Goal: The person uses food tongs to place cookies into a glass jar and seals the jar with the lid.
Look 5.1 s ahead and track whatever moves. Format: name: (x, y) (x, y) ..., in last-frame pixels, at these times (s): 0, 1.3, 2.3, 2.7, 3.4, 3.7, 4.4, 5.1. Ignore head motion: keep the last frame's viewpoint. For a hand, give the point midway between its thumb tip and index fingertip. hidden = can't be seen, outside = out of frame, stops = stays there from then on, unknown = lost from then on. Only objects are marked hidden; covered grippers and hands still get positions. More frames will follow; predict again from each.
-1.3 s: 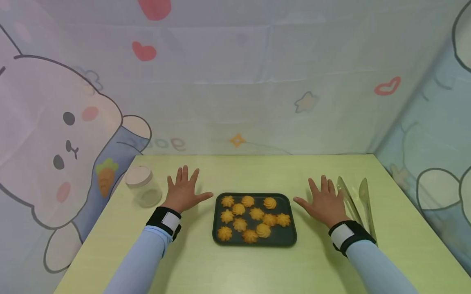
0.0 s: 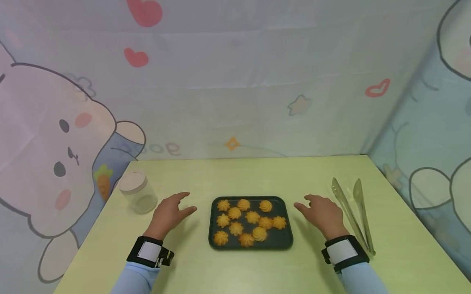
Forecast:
clear glass jar: (140, 196) (140, 196) (139, 193) (144, 193) (176, 189) (191, 187) (217, 197) (231, 203)
round white jar lid: (132, 182) (132, 182) (132, 182) (139, 181) (175, 178) (193, 178) (227, 188) (243, 197)
left hand: (202, 197) (160, 202) (152, 188) (157, 187) (186, 184) (202, 182) (225, 191) (240, 197)
right hand: (302, 198) (302, 204) (304, 205) (303, 204) (299, 204) (298, 204) (289, 199) (269, 189)

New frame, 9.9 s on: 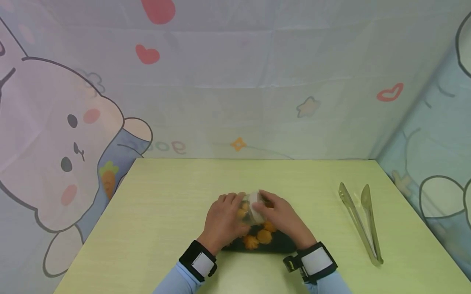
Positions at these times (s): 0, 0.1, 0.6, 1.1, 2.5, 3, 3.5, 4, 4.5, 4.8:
round white jar lid: (256, 207) (256, 207) (257, 207) (257, 207) (256, 207) (258, 207) (256, 205) (260, 205) (276, 203) (295, 201)
right hand: (261, 193) (261, 194) (263, 189) (262, 192) (261, 193) (262, 191) (260, 190) (263, 190) (277, 190) (296, 190)

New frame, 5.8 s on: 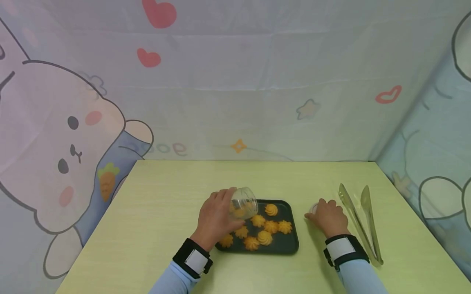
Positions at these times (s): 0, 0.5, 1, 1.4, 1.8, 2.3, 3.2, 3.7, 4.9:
clear glass jar: (237, 205) (236, 204) (223, 197) (211, 193) (204, 195) (200, 200) (199, 203) stops
right hand: (314, 207) (314, 209) (311, 198) (309, 200) (311, 201) (312, 203) (347, 209) (359, 221) (359, 218)

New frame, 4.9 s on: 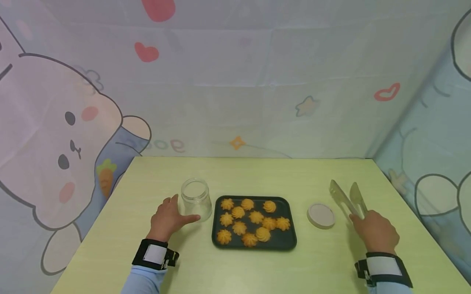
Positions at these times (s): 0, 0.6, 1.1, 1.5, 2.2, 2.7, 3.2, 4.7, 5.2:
metal food tongs: (358, 212) (350, 203) (326, 193) (307, 202) (292, 212) (290, 214) (288, 213) (265, 191) (228, 185)
golden swirl cookie: (269, 206) (269, 206) (269, 206) (269, 206) (269, 206) (269, 206) (270, 206) (242, 181) (205, 177)
left hand: (198, 202) (200, 198) (204, 191) (205, 188) (207, 189) stops
right hand: (356, 215) (350, 210) (330, 200) (315, 211) (304, 224) (301, 224) (299, 224) (277, 201) (249, 198)

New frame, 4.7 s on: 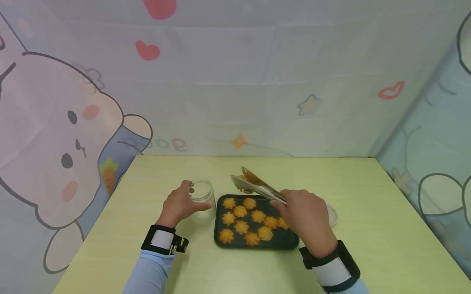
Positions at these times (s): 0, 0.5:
metal food tongs: (267, 190) (230, 184)
golden swirl cookie: (244, 180) (207, 176)
right hand: (279, 200) (251, 198)

